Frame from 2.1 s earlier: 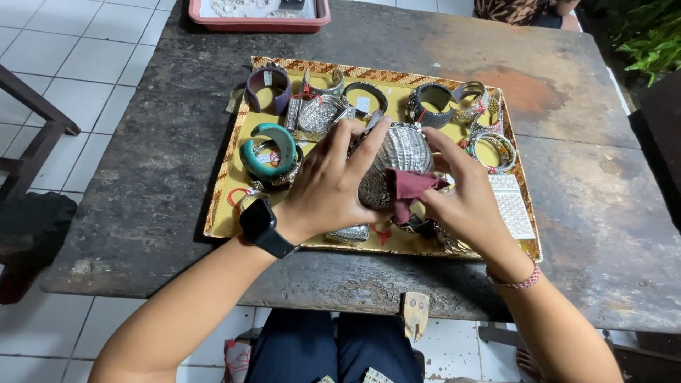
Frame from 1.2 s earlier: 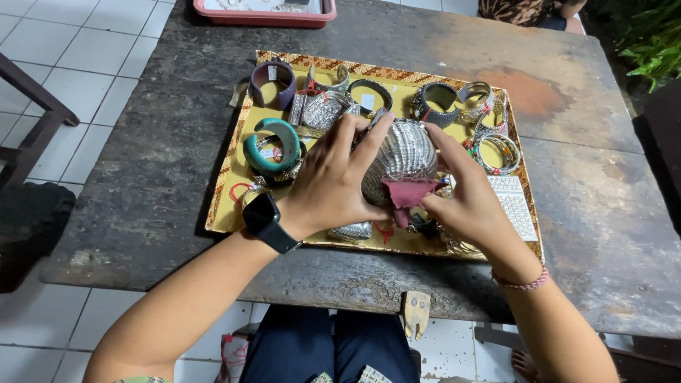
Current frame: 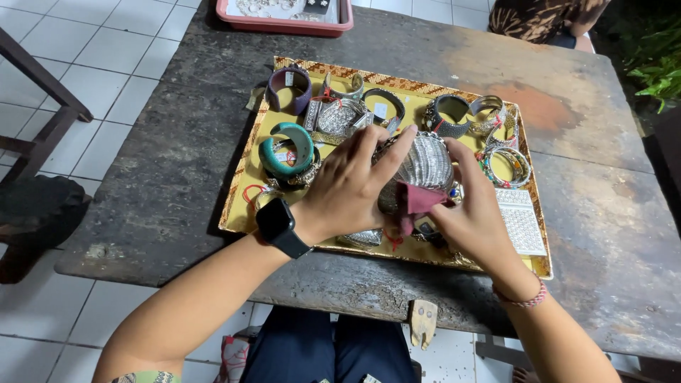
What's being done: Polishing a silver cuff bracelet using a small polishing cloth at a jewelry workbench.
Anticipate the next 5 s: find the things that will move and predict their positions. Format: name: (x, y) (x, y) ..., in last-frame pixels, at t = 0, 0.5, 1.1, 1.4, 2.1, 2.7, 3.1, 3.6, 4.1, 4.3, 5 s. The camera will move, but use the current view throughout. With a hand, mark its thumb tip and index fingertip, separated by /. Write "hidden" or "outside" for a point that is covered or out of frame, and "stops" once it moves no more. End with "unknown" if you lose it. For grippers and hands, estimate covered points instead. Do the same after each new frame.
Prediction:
woven silver bowl: (415, 170) (412, 168) (414, 174) (416, 162) (412, 155) (412, 143) (407, 134) (418, 153) stops
maroon polishing cloth: (420, 202) (415, 210) (460, 178) (452, 195) (439, 188) (441, 177) (427, 187) (450, 179) (430, 196) (456, 186) (445, 192)
left hand: (427, 221)/(412, 128) (422, 222)/(404, 124) (405, 223)/(412, 128) (418, 208)/(404, 117) (410, 182)/(406, 117) (398, 176)/(391, 105) (412, 178)/(373, 92) (417, 194)/(396, 109) (421, 201)/(396, 111) (422, 207)/(400, 112) (421, 192)/(403, 117)
right hand: (422, 192)/(438, 140) (410, 204)/(437, 130) (465, 174)/(453, 154) (453, 198)/(458, 137) (445, 189)/(439, 145) (440, 177)/(458, 112) (436, 168)/(451, 118) (448, 168)/(444, 138) (440, 190)/(454, 141) (449, 176)/(446, 142) (441, 185)/(450, 150)

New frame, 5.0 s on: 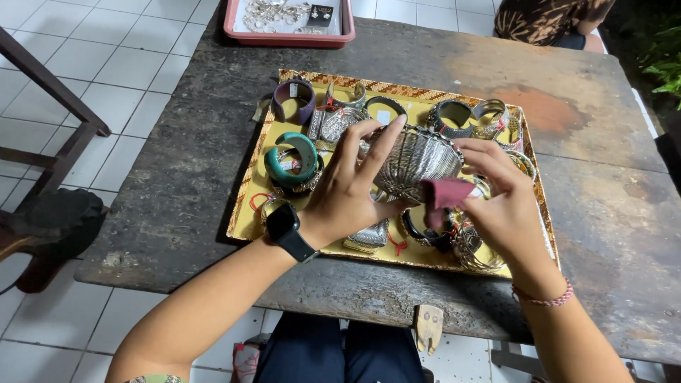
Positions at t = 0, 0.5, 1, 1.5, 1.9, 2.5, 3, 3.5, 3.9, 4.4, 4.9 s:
maroon polishing cloth: (445, 197) (462, 181) (460, 180) (457, 183) (442, 193) (443, 190) (436, 193) (431, 204) (439, 200) stops
left hand: (421, 197)/(398, 124) (420, 199)/(408, 132) (406, 186)/(402, 125) (407, 174)/(409, 122) (366, 158)/(417, 134) (426, 190)/(398, 112) (427, 205)/(380, 115) (420, 203)/(392, 119) (417, 201)/(384, 152) (411, 202)/(379, 156) (411, 201)/(380, 152)
right hand: (440, 190)/(448, 155) (455, 173)/(452, 185) (447, 175)/(443, 195) (461, 185)/(434, 157) (428, 185)/(432, 140) (431, 182)/(426, 148) (430, 185)/(433, 141) (418, 199)/(436, 142) (429, 200)/(426, 176) (423, 194)/(420, 163) (415, 197)/(421, 154)

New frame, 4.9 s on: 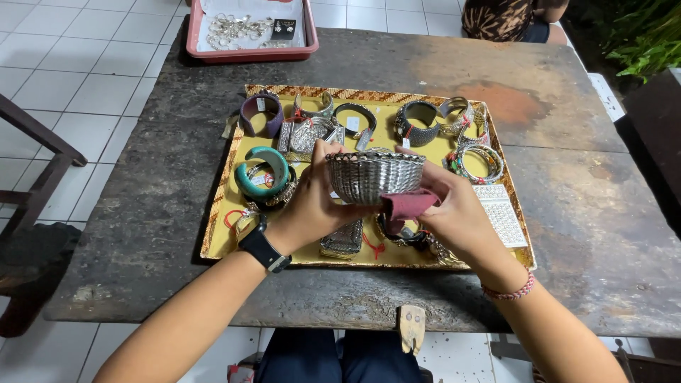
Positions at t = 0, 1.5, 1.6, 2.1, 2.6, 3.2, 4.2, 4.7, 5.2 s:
woven silver bowl: (375, 178) (390, 180) (388, 178) (387, 173) (386, 179) (389, 183) (381, 175) (382, 179) (405, 174)
maroon polishing cloth: (406, 206) (396, 220) (396, 217) (399, 201) (428, 194) (431, 200) (421, 202) (420, 208) (432, 208)
left hand: (378, 207)/(344, 161) (354, 189)/(356, 172) (344, 184)/(356, 169) (341, 184)/(352, 175) (363, 190)/(356, 173) (367, 196)/(359, 179) (384, 207)/(352, 169) (381, 212)/(350, 173) (396, 225)/(386, 178)
right hand: (383, 202)/(386, 159) (368, 222)/(391, 207) (369, 214)/(389, 206) (398, 191)/(404, 188) (423, 194)/(418, 189) (414, 196)/(407, 188) (405, 202)/(406, 166) (400, 204)/(405, 154) (403, 211)/(436, 139)

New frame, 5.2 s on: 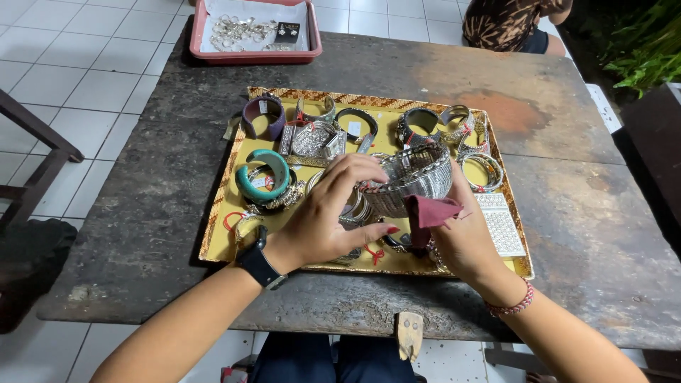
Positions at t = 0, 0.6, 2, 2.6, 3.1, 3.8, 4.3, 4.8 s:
woven silver bowl: (404, 181) (390, 180) (386, 185) (382, 183) (385, 186) (387, 187) (383, 192) (375, 179)
maroon polishing cloth: (430, 215) (420, 208) (415, 210) (422, 208) (429, 210) (421, 221) (469, 205) (459, 177)
left hand: (394, 231)/(386, 184) (356, 172)/(383, 184) (370, 193)/(382, 176) (367, 187)/(383, 164) (377, 209)/(389, 176) (387, 211)/(395, 183) (385, 218)/(376, 199) (378, 203)/(365, 197)
right hand: (402, 217)/(435, 146) (409, 210)/(421, 137) (410, 207)/(413, 145) (406, 213)/(407, 139) (409, 212)/(419, 145) (425, 185)/(418, 147) (464, 152)/(431, 166) (485, 163)/(466, 124)

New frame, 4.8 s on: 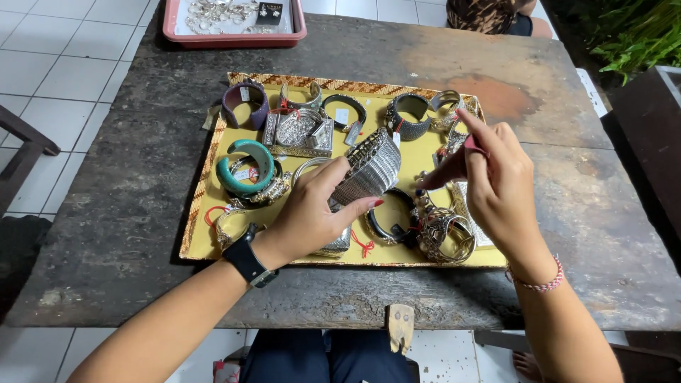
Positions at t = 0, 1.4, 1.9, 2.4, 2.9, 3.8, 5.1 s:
woven silver bowl: (366, 171) (373, 193) (379, 198) (386, 186) (388, 187) (380, 178) (384, 209)
maroon polishing cloth: (453, 167) (407, 202) (412, 221) (402, 212) (403, 215) (414, 204) (412, 209)
left hand: (369, 196)/(356, 190) (372, 222)/(371, 207) (379, 236)/(377, 222) (373, 226)/(368, 215) (370, 228)/(363, 222) (375, 207)/(387, 174) (379, 236)/(373, 200)
right hand: (479, 152)/(460, 112) (400, 198)/(393, 162) (404, 205)/(405, 189) (397, 203)/(401, 159) (392, 213)/(415, 133) (407, 198)/(410, 158) (413, 186)/(421, 198)

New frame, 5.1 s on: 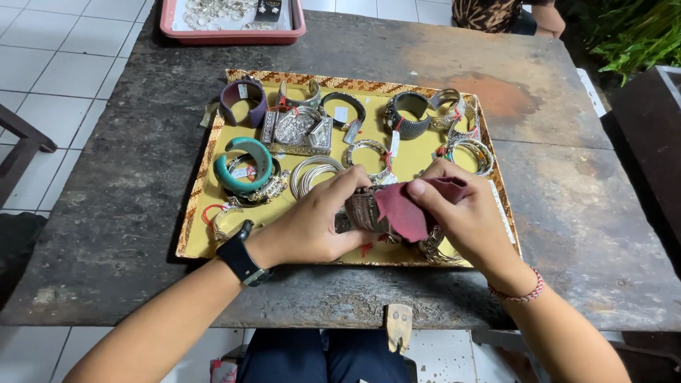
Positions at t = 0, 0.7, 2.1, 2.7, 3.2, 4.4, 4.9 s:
woven silver bowl: (381, 209) (381, 215) (389, 209) (388, 208) (390, 202) (389, 191) (376, 177)
maroon polishing cloth: (410, 209) (407, 218) (417, 224) (419, 221) (407, 217) (395, 226) (467, 164)
left hand: (376, 236)/(370, 199) (376, 241)/(380, 193) (369, 236)/(373, 190) (366, 231)/(374, 192) (371, 230)/(378, 185) (364, 224)/(388, 201) (371, 208)/(364, 158)
right hand: (411, 185)/(419, 197) (404, 205)/(425, 217) (419, 210)/(432, 214) (417, 203)/(421, 205) (402, 202)/(419, 200) (389, 214)/(402, 209) (474, 134)/(454, 153)

